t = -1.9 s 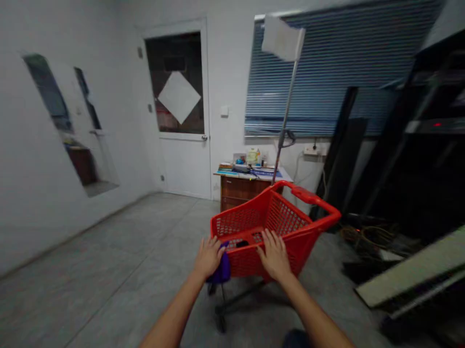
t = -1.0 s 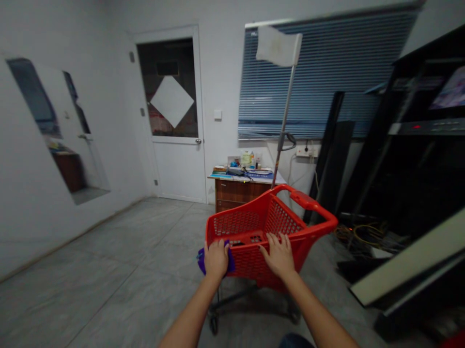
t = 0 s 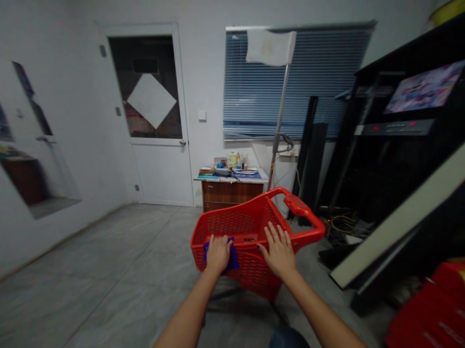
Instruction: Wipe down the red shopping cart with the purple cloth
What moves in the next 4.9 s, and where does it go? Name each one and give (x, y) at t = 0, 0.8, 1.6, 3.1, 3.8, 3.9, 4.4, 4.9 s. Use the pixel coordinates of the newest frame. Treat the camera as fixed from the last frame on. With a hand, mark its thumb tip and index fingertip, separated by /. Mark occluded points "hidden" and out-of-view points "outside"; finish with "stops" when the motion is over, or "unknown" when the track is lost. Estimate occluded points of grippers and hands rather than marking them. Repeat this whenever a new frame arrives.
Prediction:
red shopping cart: (248, 242) (250, 243) (246, 242) (246, 229) (253, 233) (254, 232) (250, 235) (246, 233)
purple cloth: (222, 254) (224, 251) (248, 252) (241, 249) (236, 248) (232, 247) (237, 233) (235, 235)
left hand: (231, 241)/(229, 244) (234, 233)/(232, 237) (256, 235)/(256, 234) (249, 229)/(252, 231) (251, 233)/(247, 227) (242, 230)/(238, 223) (265, 235)/(265, 219) (251, 229)/(245, 215)
right hand: (260, 242)/(267, 228) (277, 251)/(282, 233) (283, 242)/(300, 228) (260, 247)/(270, 224) (274, 233)/(277, 216) (283, 229)/(289, 215) (274, 236)/(280, 219) (272, 237)/(279, 221)

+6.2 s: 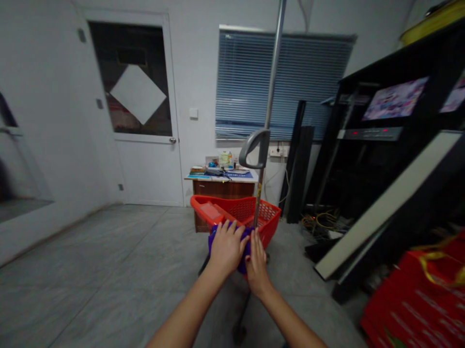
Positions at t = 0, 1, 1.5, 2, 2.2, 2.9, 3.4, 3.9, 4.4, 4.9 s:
red shopping cart: (238, 230) (240, 234) (237, 236) (233, 236) (232, 236) (230, 238) (229, 238) (229, 238) (227, 238) (220, 237)
purple cloth: (230, 246) (223, 257) (223, 256) (220, 256) (209, 238) (216, 240) (210, 240) (199, 231) (206, 237) (221, 254)
left hand: (247, 237)/(244, 227) (238, 264)/(245, 249) (236, 249)/(240, 239) (226, 245)/(231, 237) (213, 223)/(215, 223) (236, 241)/(224, 227) (222, 235)/(222, 227) (211, 228)/(210, 219) (218, 234)/(219, 226) (231, 247)/(232, 238)
right hand: (247, 258)/(253, 234) (249, 244)/(239, 235) (250, 249)/(247, 238) (259, 256)/(259, 242) (256, 257)/(257, 243) (255, 259)/(257, 245) (251, 260)/(254, 245) (251, 261)/(253, 245) (254, 266)/(258, 249) (245, 283)/(250, 257)

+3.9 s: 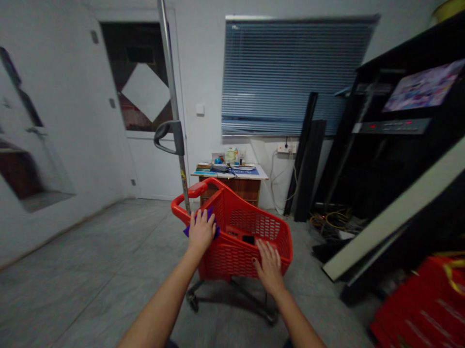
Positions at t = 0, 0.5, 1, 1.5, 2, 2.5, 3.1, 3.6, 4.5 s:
red shopping cart: (232, 234) (230, 234) (224, 232) (217, 232) (217, 230) (215, 228) (209, 227) (209, 229) (219, 228)
purple cloth: (203, 225) (210, 232) (224, 249) (210, 247) (203, 251) (195, 256) (180, 264) (175, 262) (186, 260)
left hand: (214, 223)/(213, 215) (222, 229)/(223, 222) (234, 243)/(236, 234) (224, 246)/(225, 240) (216, 245)/(218, 242) (209, 243)/(212, 240) (195, 251)/(196, 244) (189, 251)/(191, 245) (201, 259)/(202, 249)
right hand: (254, 257)/(257, 242) (257, 262)/(261, 245) (247, 278)/(253, 253) (249, 273)/(253, 251) (234, 277)/(239, 254) (234, 266)/(237, 249) (219, 266)/(224, 250) (208, 274)/(211, 258) (204, 276)/(213, 255)

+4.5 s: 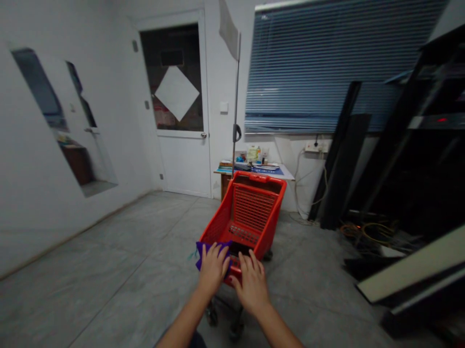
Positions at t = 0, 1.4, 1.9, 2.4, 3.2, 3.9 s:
red shopping cart: (244, 227) (269, 235) (273, 235) (273, 233) (281, 238) (282, 242)
purple cloth: (212, 255) (219, 257) (230, 257) (228, 253) (233, 252) (241, 249)
left hand: (226, 256)/(227, 246) (227, 245)/(229, 243) (242, 255)/(240, 244) (235, 246)/(233, 240) (251, 243)/(244, 240) (261, 242)/(255, 240)
right hand: (231, 274)/(238, 254) (243, 268)/(244, 247) (256, 261)/(261, 240) (269, 249)/(275, 232) (272, 256)/(278, 237) (283, 252)/(291, 235)

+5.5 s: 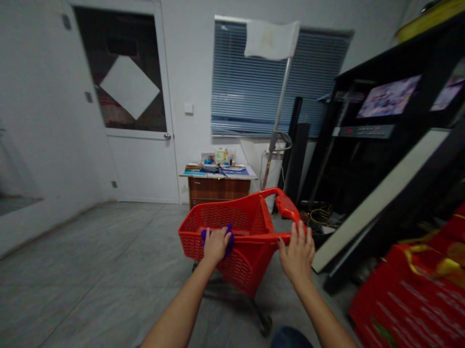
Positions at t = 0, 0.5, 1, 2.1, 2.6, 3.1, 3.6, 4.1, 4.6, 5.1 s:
red shopping cart: (238, 240) (236, 240) (231, 234) (234, 227) (241, 227) (246, 229) (240, 231) (233, 230) (225, 230) (222, 231)
purple cloth: (219, 240) (244, 238) (239, 237) (231, 230) (221, 229) (224, 227) (236, 225) (234, 224) (222, 227) (201, 224)
left hand: (229, 233)/(229, 229) (254, 234)/(253, 228) (248, 231)/(249, 227) (235, 229)/(238, 222) (225, 223)/(227, 218) (242, 234)/(240, 223) (256, 230)/(254, 220) (255, 228)/(253, 221) (241, 230)/(239, 221) (217, 226)/(217, 217)
right hand: (279, 239)/(292, 223) (278, 240)/(288, 222) (266, 242)/(280, 224) (251, 235)/(259, 217) (265, 222)/(270, 209) (275, 229)/(278, 213) (266, 237)/(270, 219) (256, 245)/(263, 222) (264, 236)/(265, 220) (246, 237)/(250, 220)

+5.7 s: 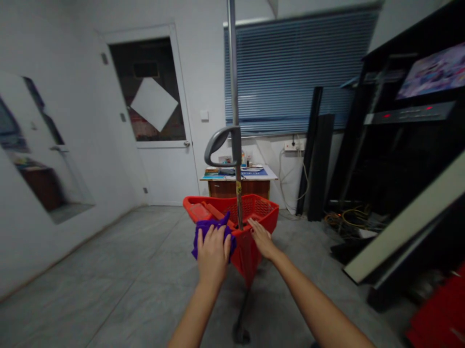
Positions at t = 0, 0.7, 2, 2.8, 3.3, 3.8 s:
red shopping cart: (234, 232) (227, 237) (220, 239) (216, 241) (211, 237) (213, 236)
purple cloth: (214, 239) (195, 249) (216, 244) (206, 249) (219, 254) (225, 258)
left hand: (228, 237)/(226, 227) (212, 256)/(212, 244) (229, 239)/(224, 235) (214, 240)/(212, 234) (227, 245)/(225, 241) (231, 247)/(228, 243)
right hand: (251, 229)/(247, 220) (229, 235)/(221, 234) (246, 253)/(245, 239) (250, 262)/(247, 248) (249, 272)/(247, 255) (257, 260)/(254, 248)

